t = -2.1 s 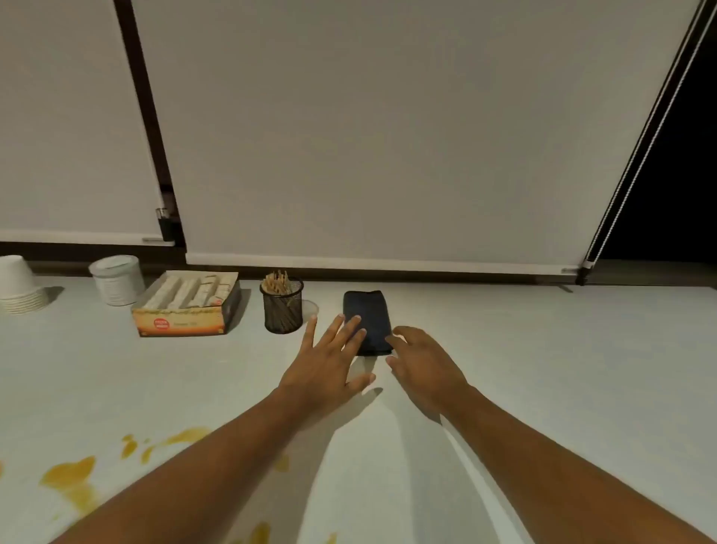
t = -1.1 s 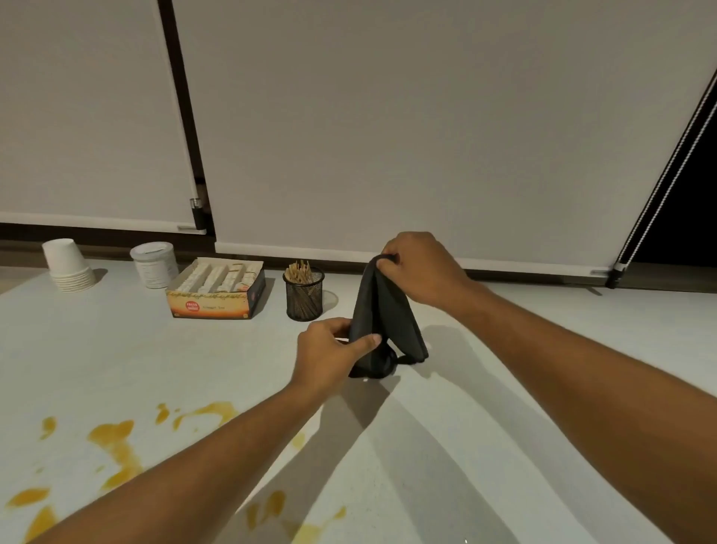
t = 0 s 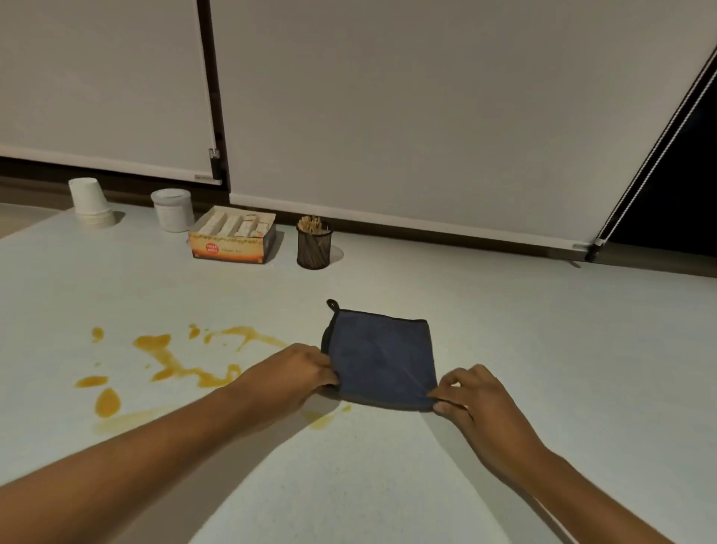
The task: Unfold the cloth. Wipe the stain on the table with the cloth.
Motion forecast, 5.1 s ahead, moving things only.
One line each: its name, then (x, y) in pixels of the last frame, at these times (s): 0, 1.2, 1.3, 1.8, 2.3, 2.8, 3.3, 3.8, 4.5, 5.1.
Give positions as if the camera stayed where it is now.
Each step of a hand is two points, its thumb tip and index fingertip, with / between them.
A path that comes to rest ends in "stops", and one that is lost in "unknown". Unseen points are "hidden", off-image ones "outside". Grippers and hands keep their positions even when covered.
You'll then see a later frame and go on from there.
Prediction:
dark blue cloth: (381, 359) (306, 470) (325, 423) (203, 444) (295, 343) (253, 455) (252, 348) (248, 403) (123, 513) outside
left hand: (314, 381)/(337, 386) (7, 372)/(29, 340) (6, 375)/(36, 337) (13, 375)/(43, 338) (18, 368)/(48, 336) (18, 369)/(46, 336) (14, 365)/(46, 337) (26, 369)/(48, 340) stops
right hand: (436, 402)/(430, 391) (267, 471)/(292, 408) (287, 418)/(316, 370) (163, 435)/(215, 380) (260, 329)/(295, 308) (227, 444)/(268, 392) (213, 342)/(250, 315) (208, 385)/(260, 356) (48, 500)/(149, 417) outside/(142, 464)

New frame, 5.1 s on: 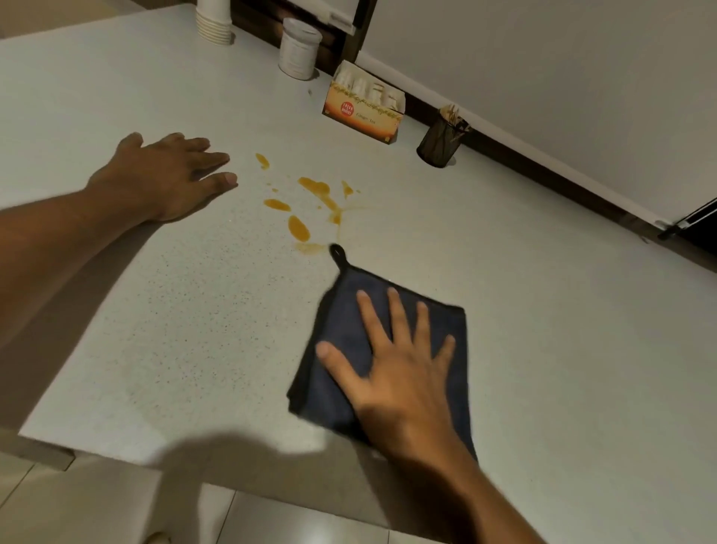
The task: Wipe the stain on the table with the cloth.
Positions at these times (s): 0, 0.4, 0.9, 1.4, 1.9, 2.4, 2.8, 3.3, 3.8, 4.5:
dark blue cloth: (384, 359) (404, 324) (486, 270) (314, 225) (373, 317) (350, 203) (446, 294) (346, 169) (457, 295) (287, 180)
left hand: (234, 171)/(225, 149) (228, 168)/(223, 149) (220, 159)/(211, 128) (207, 146)/(201, 123) (209, 152)/(203, 126) (214, 150)/(208, 130) (215, 156)/(210, 137) (210, 153)/(201, 126) stops
right hand: (325, 348)/(364, 287) (354, 305)/(382, 264) (448, 245)/(473, 236) (259, 220)/(275, 186) (323, 305)/(351, 255) (302, 178)/(336, 169) (402, 286)/(416, 253) (302, 151)/(326, 141) (416, 288)/(426, 254) (226, 165)/(254, 144)

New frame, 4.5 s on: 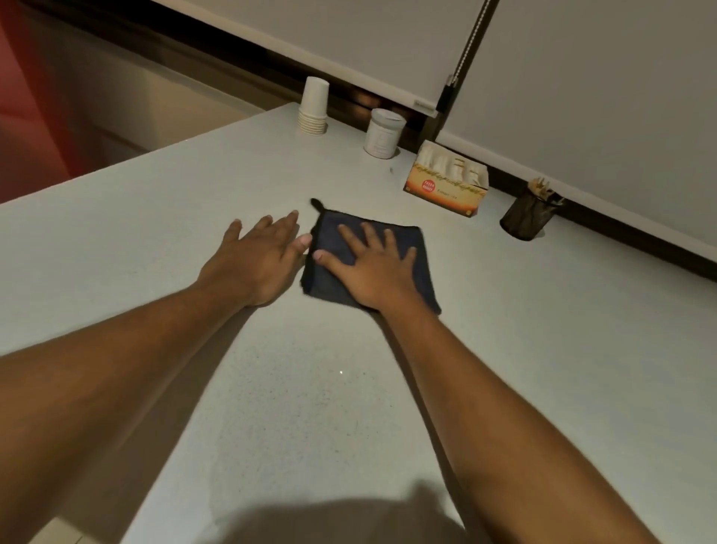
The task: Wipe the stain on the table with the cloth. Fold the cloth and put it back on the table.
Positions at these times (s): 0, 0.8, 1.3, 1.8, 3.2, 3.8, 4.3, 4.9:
dark blue cloth: (370, 262) (383, 283) (387, 517) (391, 327) (547, 331) (372, 359) (324, 392) (337, 374)
left hand: (303, 237)/(293, 213) (302, 241)/(294, 215) (312, 251)/(301, 225) (312, 255)/(302, 226) (316, 254)/(303, 225) (309, 243)/(304, 217) (208, 407)/(232, 388) (230, 339)/(246, 336)
right hand: (317, 252)/(341, 227) (329, 253)/(374, 247) (322, 475)/(386, 407) (335, 287)/(389, 279) (499, 308)/(528, 294) (313, 322)/(369, 300) (368, 474)/(379, 458) (458, 467)/(442, 444)

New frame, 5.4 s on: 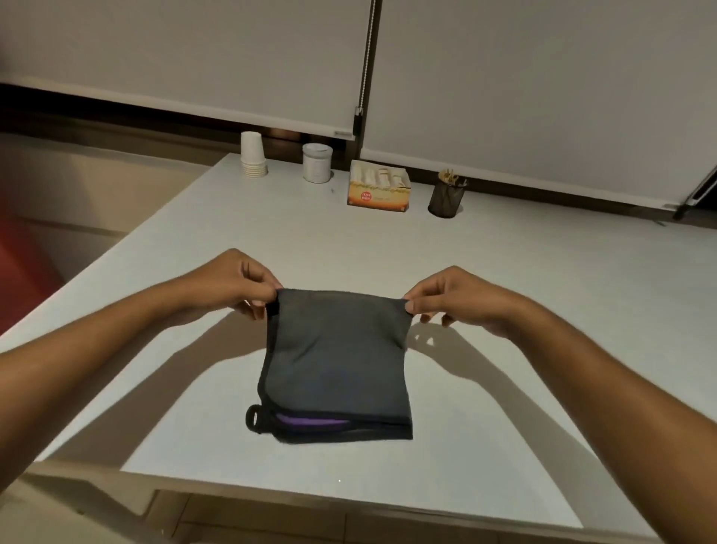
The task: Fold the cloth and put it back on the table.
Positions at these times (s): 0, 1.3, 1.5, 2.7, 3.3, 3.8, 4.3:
dark blue cloth: (338, 361) (329, 396) (322, 397) (549, 284) (529, 221) (509, 218) (512, 217)
left hand: (271, 299)/(282, 305) (274, 424)/(300, 421) (330, 422)/(336, 392) (544, 261)/(537, 259) (528, 227)/(515, 203) (508, 219)/(501, 209) (510, 219)/(508, 206)
right hand: (410, 304)/(403, 309) (342, 387)/(335, 345) (342, 394)/(343, 379) (568, 262)/(537, 266) (532, 218)/(528, 207) (513, 216)/(513, 202) (519, 213)/(512, 215)

